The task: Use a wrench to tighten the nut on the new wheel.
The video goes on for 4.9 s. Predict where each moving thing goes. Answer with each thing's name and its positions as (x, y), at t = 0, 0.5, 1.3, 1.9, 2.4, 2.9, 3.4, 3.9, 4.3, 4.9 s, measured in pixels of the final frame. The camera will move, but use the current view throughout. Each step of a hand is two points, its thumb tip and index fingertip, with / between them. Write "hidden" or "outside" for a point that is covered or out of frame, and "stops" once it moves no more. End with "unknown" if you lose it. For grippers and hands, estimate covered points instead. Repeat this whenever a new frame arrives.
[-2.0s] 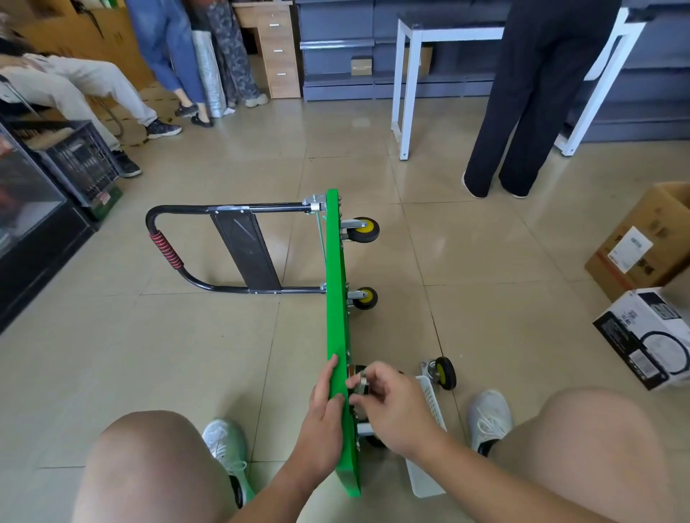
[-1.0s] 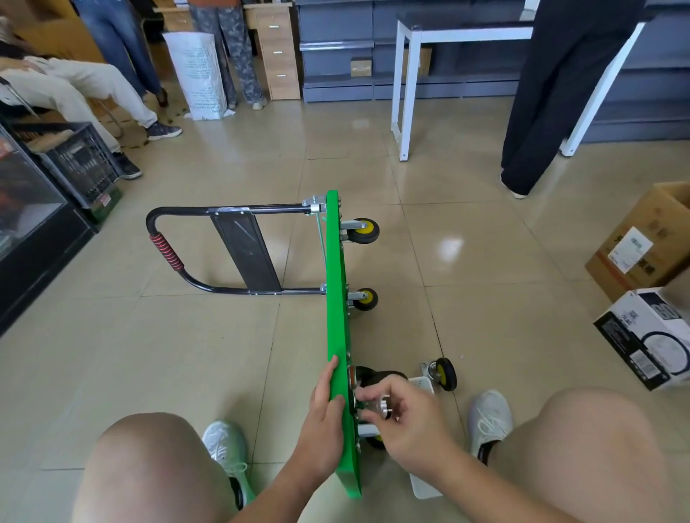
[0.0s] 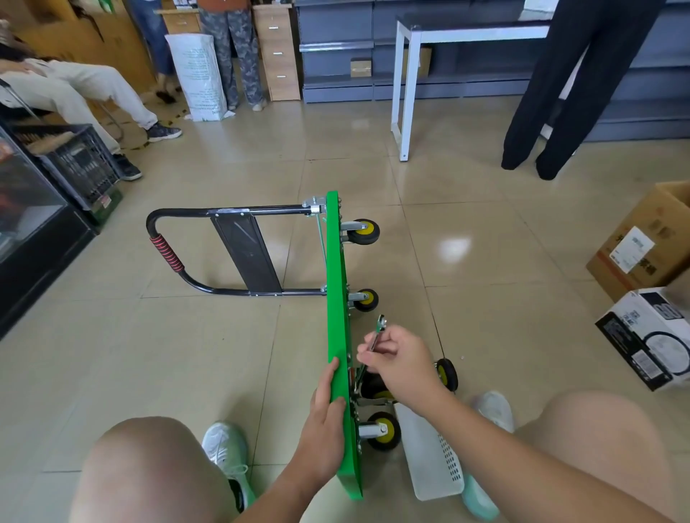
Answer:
silver metal wrench: (372, 349) (377, 412) (371, 419) (357, 347) (376, 407) (359, 385) (360, 345) (370, 406) (363, 430) (357, 368)
right hand: (363, 354)/(368, 347) (367, 419)/(364, 408) (367, 417)/(357, 406) (349, 359)/(350, 349) (367, 417)/(360, 404) (354, 394)/(351, 387) (351, 355)/(349, 342) (363, 413)/(357, 401) (365, 420)/(347, 411) (349, 382)/(351, 372)

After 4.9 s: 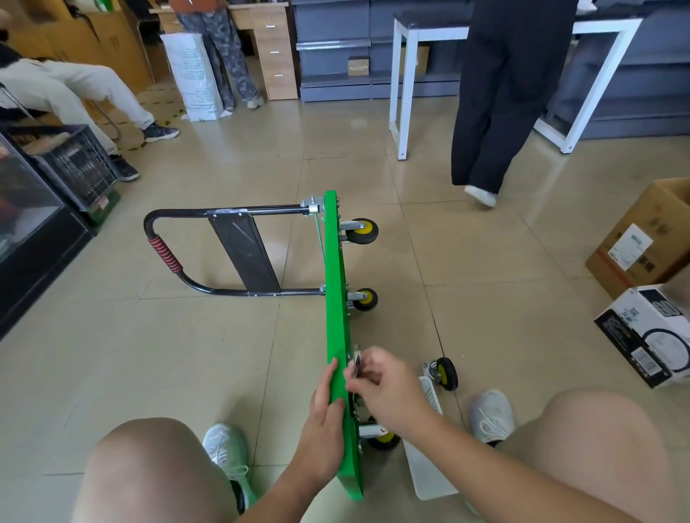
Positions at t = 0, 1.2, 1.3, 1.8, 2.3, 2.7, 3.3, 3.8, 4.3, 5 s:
silver metal wrench: (357, 369) (363, 414) (362, 400) (357, 348) (374, 397) (370, 402) (369, 395) (353, 414) (362, 370) (375, 359)
right hand: (349, 382)/(350, 373) (368, 414)/(354, 406) (360, 404)/(356, 397) (347, 356)/(346, 344) (365, 407)/(359, 396) (356, 407)/(353, 386) (360, 399)/(356, 388) (358, 411)/(339, 399) (353, 380)/(349, 374) (370, 352)/(365, 349)

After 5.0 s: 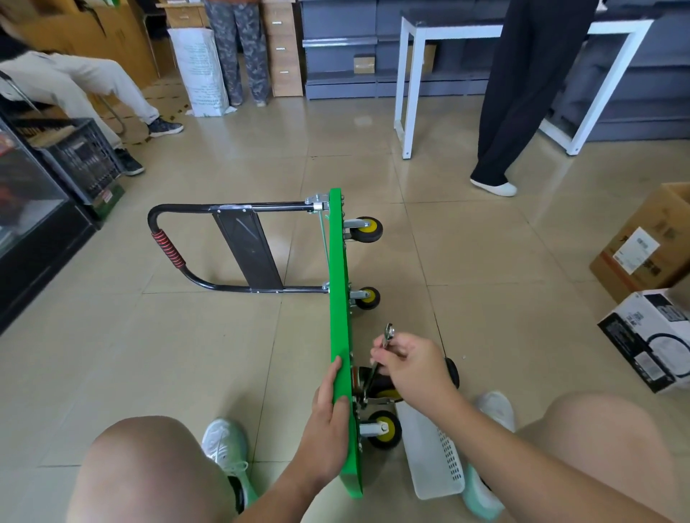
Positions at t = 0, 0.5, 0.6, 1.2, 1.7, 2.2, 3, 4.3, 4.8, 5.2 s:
silver metal wrench: (378, 358) (375, 384) (371, 398) (360, 426) (359, 388) (358, 388) (353, 347) (381, 388) (389, 387) (437, 356)
left hand: (340, 396)/(343, 358) (343, 395)/(342, 356) (344, 395)/(343, 356) (345, 400)/(338, 361) (348, 393)/(344, 361) (349, 396)/(344, 360) (345, 392)/(342, 354) (348, 385)/(340, 348) stops
right hand: (374, 351)/(369, 347) (374, 391)/(363, 382) (379, 398)/(360, 390) (371, 411)/(350, 404) (361, 391)/(349, 382) (360, 385)/(349, 375) (346, 342)/(343, 355) (377, 399)/(371, 393) (384, 394)/(392, 409) (458, 340)/(453, 343)

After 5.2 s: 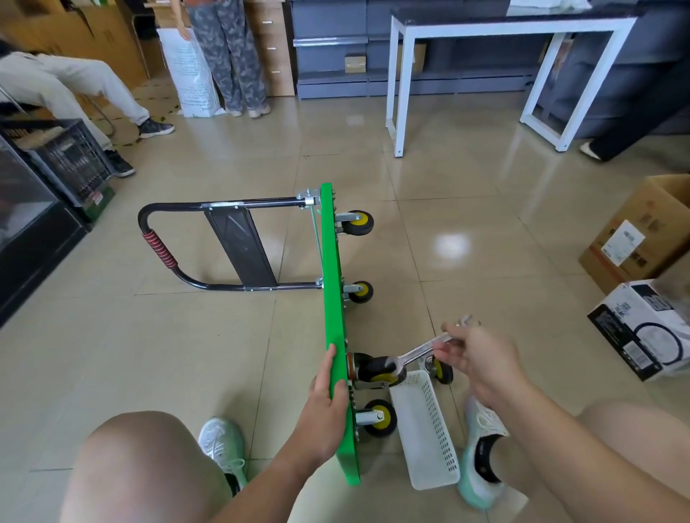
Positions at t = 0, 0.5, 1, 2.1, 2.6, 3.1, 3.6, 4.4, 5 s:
silver metal wrench: (428, 346) (413, 399) (383, 439) (368, 439) (361, 441) (373, 444) (364, 436) (368, 448) (368, 444)
right hand: (448, 330)/(443, 332) (413, 427)/(401, 409) (387, 444)/(375, 457) (365, 451)/(354, 439) (356, 448)/(352, 450) (370, 453)/(360, 443) (362, 450)/(354, 437) (358, 453)/(356, 450) (362, 462)/(357, 425)

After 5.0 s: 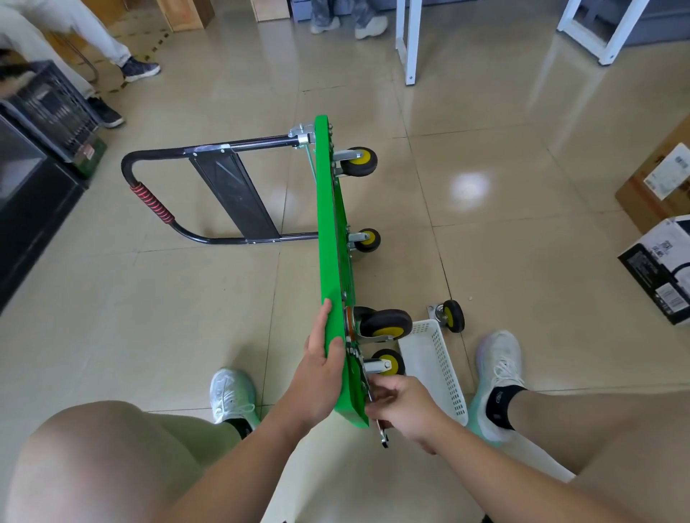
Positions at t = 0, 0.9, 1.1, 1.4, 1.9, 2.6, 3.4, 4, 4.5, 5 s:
silver metal wrench: (370, 397) (363, 401) (364, 397) (370, 408) (371, 393) (371, 402) (369, 383) (364, 400) (378, 405) (365, 381)
right hand: (364, 415)/(359, 379) (355, 407)/(348, 392) (355, 403)/(349, 393) (362, 416)/(358, 409) (367, 408)/(363, 383) (368, 412)/(361, 389) (365, 396)/(359, 374) (358, 404)/(353, 388) (370, 417)/(366, 395) (362, 397)/(355, 373)

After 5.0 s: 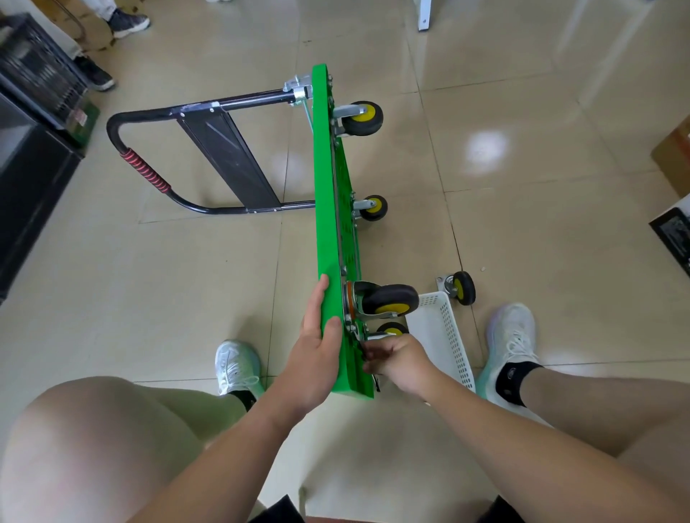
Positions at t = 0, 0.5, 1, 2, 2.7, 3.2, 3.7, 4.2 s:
silver metal wrench: (368, 359) (363, 378) (381, 392) (368, 365) (375, 396) (372, 362) (371, 375) (373, 383)
right hand: (365, 375)/(356, 351) (353, 379)/(352, 369) (373, 401)/(368, 381) (362, 377)/(355, 353) (365, 397)/(361, 385) (369, 374)/(361, 352) (360, 380)/(355, 360) (364, 383)/(358, 373)

